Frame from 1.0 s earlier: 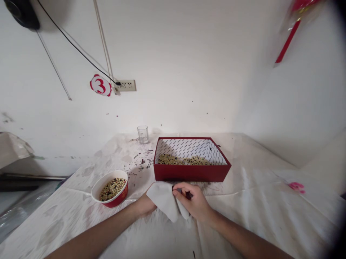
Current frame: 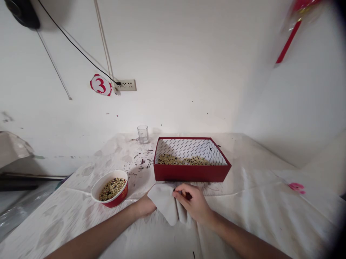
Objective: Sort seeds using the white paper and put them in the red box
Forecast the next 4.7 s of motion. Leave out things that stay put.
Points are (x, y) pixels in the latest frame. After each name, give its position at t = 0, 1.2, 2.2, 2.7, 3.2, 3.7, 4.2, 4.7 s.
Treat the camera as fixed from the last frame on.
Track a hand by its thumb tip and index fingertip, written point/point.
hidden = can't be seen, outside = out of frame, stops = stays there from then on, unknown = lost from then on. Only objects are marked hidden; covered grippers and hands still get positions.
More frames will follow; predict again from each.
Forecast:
white paper sheet: hidden hidden hidden hidden (163, 196) (167, 187) (166, 185) (166, 189)
right hand: (174, 192)/(175, 195) (176, 194)/(173, 194) (143, 155)/(143, 152) (188, 167)/(183, 164) (188, 170)/(184, 170) (175, 141)/(178, 146) (176, 188)/(174, 185) (176, 190)/(172, 188)

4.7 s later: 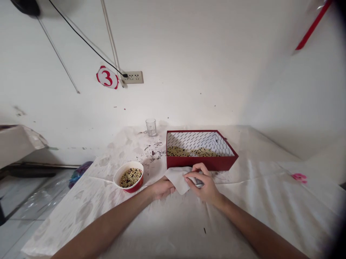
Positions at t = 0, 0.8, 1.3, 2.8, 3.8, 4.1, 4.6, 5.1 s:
left hand: (183, 185)/(186, 175) (182, 181)/(183, 173) (184, 186)/(183, 173) (184, 186)/(182, 180) stops

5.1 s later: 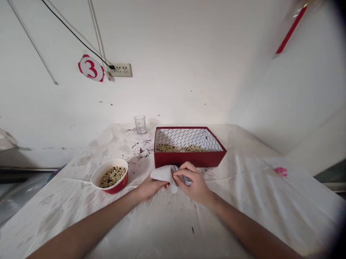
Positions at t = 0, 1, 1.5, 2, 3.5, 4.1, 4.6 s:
white paper sheet: (165, 174) (164, 173) (163, 173) (175, 176) (167, 177) stops
left hand: (172, 182)/(169, 179) (173, 180)/(172, 176) (171, 176)/(171, 171) (165, 173)/(169, 174) (169, 178)/(172, 168) (169, 180)/(171, 166) (167, 177)/(170, 167)
right hand: (177, 176)/(174, 176) (176, 175)/(174, 175) (172, 170)/(168, 170) (113, 162)/(118, 163) (171, 147)/(173, 147) (178, 181)/(177, 180) (178, 178)/(175, 177)

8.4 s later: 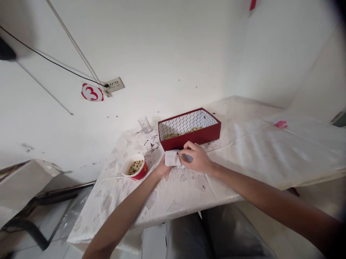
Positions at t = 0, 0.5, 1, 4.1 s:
left hand: (181, 161)/(180, 154) (177, 159)/(176, 153) (176, 160)/(178, 156) (172, 163)/(173, 163)
right hand: (182, 156)/(180, 155) (182, 154)/(180, 153) (181, 157)/(179, 156) (174, 135)/(173, 134)

